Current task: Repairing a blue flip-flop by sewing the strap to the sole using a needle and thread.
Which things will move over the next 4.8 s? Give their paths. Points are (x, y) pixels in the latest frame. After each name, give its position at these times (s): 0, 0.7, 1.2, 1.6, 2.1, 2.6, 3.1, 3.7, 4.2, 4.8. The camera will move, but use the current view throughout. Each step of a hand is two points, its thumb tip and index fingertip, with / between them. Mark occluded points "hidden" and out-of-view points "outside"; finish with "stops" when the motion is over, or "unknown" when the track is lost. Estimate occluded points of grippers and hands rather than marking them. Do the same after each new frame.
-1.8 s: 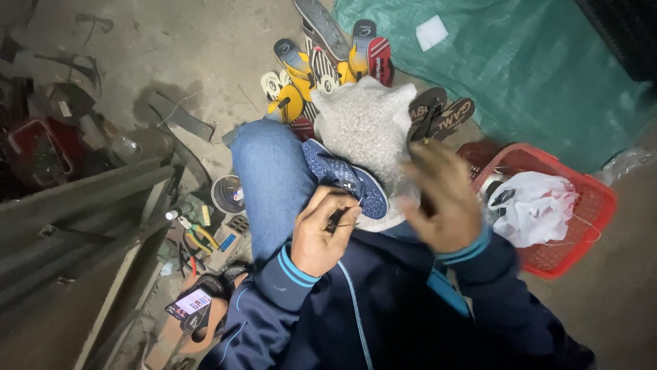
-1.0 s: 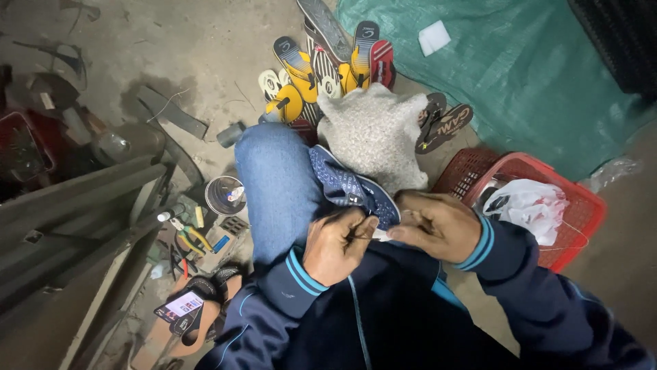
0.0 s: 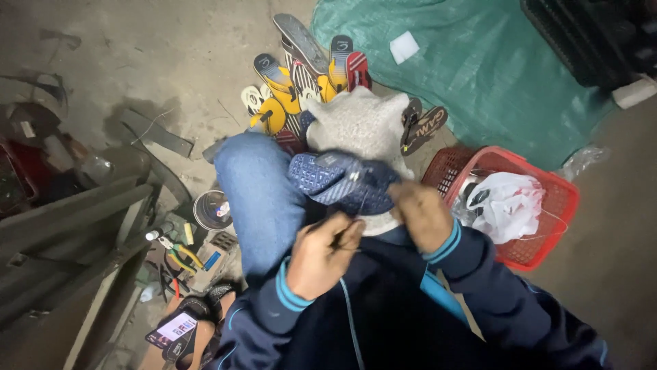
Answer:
blue patterned flip-flop: (344, 182) (341, 183) (339, 180) (338, 180) (340, 180) (341, 180) (341, 179) (335, 181) (294, 194) (308, 194)
sewing awl needle: (339, 244) (308, 210) (313, 207) (321, 213) (335, 223) (343, 217) (340, 218) (339, 209) (259, 217) (286, 216)
white thread: (360, 209) (349, 203) (349, 203) (339, 184) hidden hidden hidden hidden (339, 201) (333, 215)
left hand: (361, 222)/(341, 247) (328, 197)/(313, 169) (337, 201)/(316, 168) (326, 217)/(326, 194) (338, 237)/(348, 213) (339, 236)/(347, 213) (338, 235)/(349, 210) (325, 230)/(343, 204) (266, 219)/(267, 213) (294, 216)/(299, 213)
right hand: (399, 194)/(390, 206) (379, 200)/(392, 226) (381, 191)/(391, 220) (371, 205)/(380, 197) (373, 203)/(385, 205) (365, 202)/(388, 209) (367, 202)/(387, 207) (350, 212)/(368, 215) (390, 201)/(376, 204) (359, 224)/(353, 221)

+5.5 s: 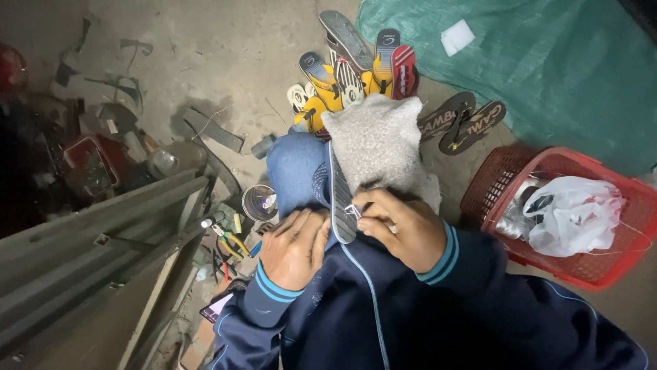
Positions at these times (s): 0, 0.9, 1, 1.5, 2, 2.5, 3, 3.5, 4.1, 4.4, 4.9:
blue patterned flip-flop: (339, 195) (334, 201) (332, 202) (330, 196) (330, 190) (327, 191) (330, 194) (337, 192) (353, 185) stops
sewing awl needle: hidden (304, 236) (308, 233) (269, 280) (333, 227) (268, 273) (270, 266) (273, 259) (306, 245) (313, 244) (353, 233)
white thread: (352, 211) (316, 230) (317, 227) (331, 225) (346, 223) (309, 229) (313, 226) (317, 222) (349, 211) (351, 212) (362, 213)
left hand: (329, 220)/(330, 222) (315, 236)/(298, 238) (315, 232)/(302, 238) (290, 269)/(286, 264) (328, 217)/(337, 217) (276, 245)/(285, 241) (299, 215)/(308, 218) (287, 239)/(298, 236) (326, 225)/(331, 208) (335, 223)/(333, 209) (356, 213)/(361, 202)
right hand: (359, 219)/(353, 203) (345, 257)/(318, 216) (346, 251)/(318, 217) (343, 252)/(334, 209) (345, 244)/(331, 202) (329, 246)/(322, 196) (333, 248)/(333, 194) (348, 247)/(347, 186) (363, 232)/(369, 164) (362, 231)/(367, 169) (364, 231)/(369, 170)

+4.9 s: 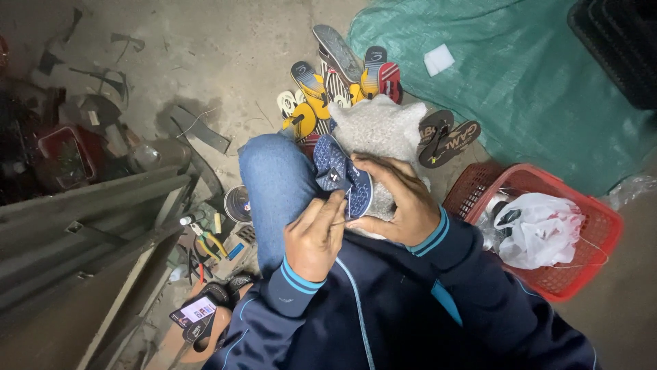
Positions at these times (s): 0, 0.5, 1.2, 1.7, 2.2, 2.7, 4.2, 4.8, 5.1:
blue patterned flip-flop: (343, 176) (336, 180) (314, 189) (313, 185) (314, 187) (305, 179) (313, 188) (312, 194) (330, 186)
sewing awl needle: (337, 222) (309, 229) (274, 237) (294, 227) (313, 218) hidden (292, 234) (322, 231) (342, 220)
white thread: (347, 203) (337, 214) (309, 209) (302, 202) (318, 208) (311, 226) (292, 211) (345, 185) (387, 183)
left hand: (341, 203)/(346, 193) (326, 225)/(336, 222) (300, 217)/(301, 210) (285, 212)/(277, 204) (317, 215)/(316, 217) (306, 220)/(310, 222) (296, 227)/(306, 228) (314, 230)/(318, 230) (333, 221)/(338, 223)
right hand: (348, 222)/(355, 162) (337, 224)/(342, 165) (324, 230)/(315, 177) (323, 231)/(318, 179) (324, 234)/(317, 180) (309, 216)/(297, 213) (291, 183)/(299, 173) (356, 209)/(346, 198) (405, 193)/(385, 195)

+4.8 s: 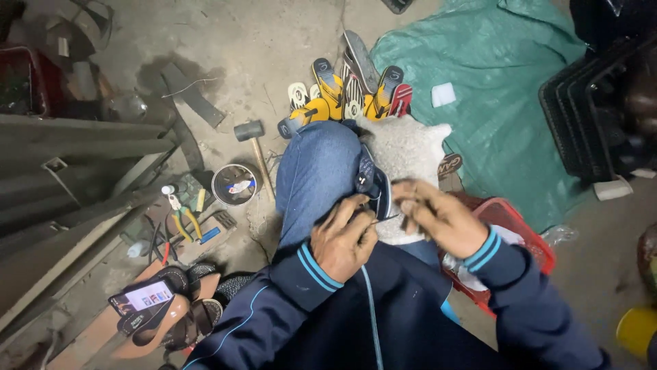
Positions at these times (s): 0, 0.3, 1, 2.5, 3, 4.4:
blue patterned flip-flop: (374, 183) (385, 179) (403, 176) (402, 180) (390, 172) (408, 177)
sewing awl needle: (378, 220) (391, 214) hidden (403, 214) (394, 212) (392, 188)
white thread: (396, 182) (418, 189) (453, 195) (422, 195) (416, 192) (426, 190)
left hand: (369, 218)/(373, 219) (383, 213)/(386, 216) (403, 206)/(402, 208) (397, 203)/(386, 213) (390, 202)/(377, 213) (412, 187)/(411, 175)
right hand: (406, 205)/(392, 194) (434, 201)/(415, 200) (492, 208)/(488, 207) (422, 194)/(435, 219) (408, 200)/(408, 181) (428, 201)/(429, 183)

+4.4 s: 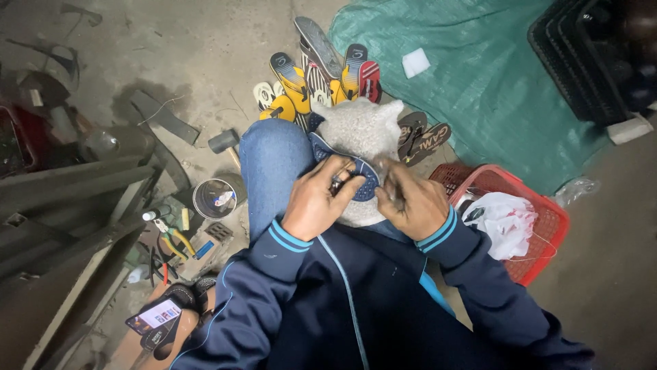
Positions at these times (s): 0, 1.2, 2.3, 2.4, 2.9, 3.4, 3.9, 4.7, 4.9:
blue patterned flip-flop: (351, 171) (351, 183) (329, 169) (328, 169) (332, 168) (346, 173) (355, 177) (369, 174) (344, 171)
sewing awl needle: (337, 185) (323, 180) (308, 202) (310, 201) hidden hidden hidden (328, 189) (295, 186)
white thread: (378, 180) (413, 178) hidden hidden hidden hidden hidden hidden hidden
left hand: (358, 180)/(355, 168) (350, 173)/(348, 177) (331, 194)/(326, 172) (330, 186)/(332, 179) (337, 187)/(337, 194) (347, 187)/(346, 185) (348, 186)/(343, 157) (359, 182)/(353, 152) (329, 180)/(320, 146)
right hand: (379, 191)/(382, 171) (406, 193)/(430, 208) (383, 194)/(394, 221) (418, 178)/(422, 215) (348, 207)/(368, 207) (367, 201)/(385, 216) (382, 193)/(396, 218) (441, 170)/(448, 163) (434, 164)/(459, 143)

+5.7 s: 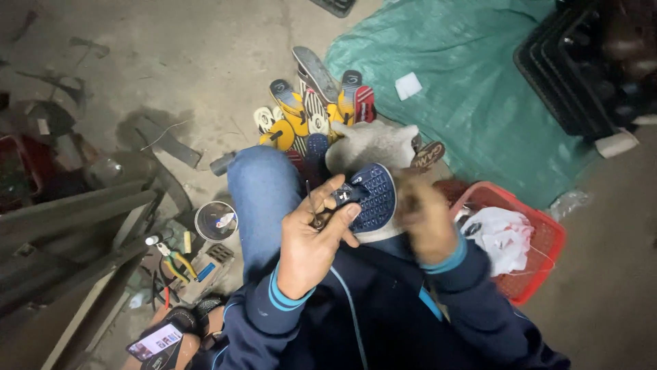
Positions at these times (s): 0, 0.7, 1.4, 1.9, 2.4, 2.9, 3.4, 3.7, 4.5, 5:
blue patterned flip-flop: (368, 197) (365, 197) (420, 201) (426, 214) (410, 204) (422, 171) (418, 188) (398, 195) (384, 207) (381, 209)
sewing awl needle: (316, 217) (314, 224) (223, 283) (213, 273) (216, 271) hidden hidden hidden hidden hidden
blue lighter: (205, 271) (205, 271) (205, 271) (210, 262) (215, 251) (222, 238) (269, 191) (327, 210) (367, 211) (362, 216)
left hand: (353, 209)/(341, 178) (345, 216)/(350, 241) (227, 286)/(228, 288) (243, 262)/(221, 259) (236, 283)/(214, 273) (214, 243)/(227, 238) (268, 206)/(261, 188) (321, 218)/(327, 205) (366, 198)/(370, 215) (348, 197)/(354, 229)
right hand: (404, 196)/(396, 185) (392, 198)/(398, 188) (439, 170)/(428, 186) (444, 198)/(443, 189) (437, 176)/(424, 179) (464, 149)/(442, 140) (409, 188)/(417, 154) (390, 198)/(401, 164) (385, 210)/(393, 183) (377, 214)/(387, 188)

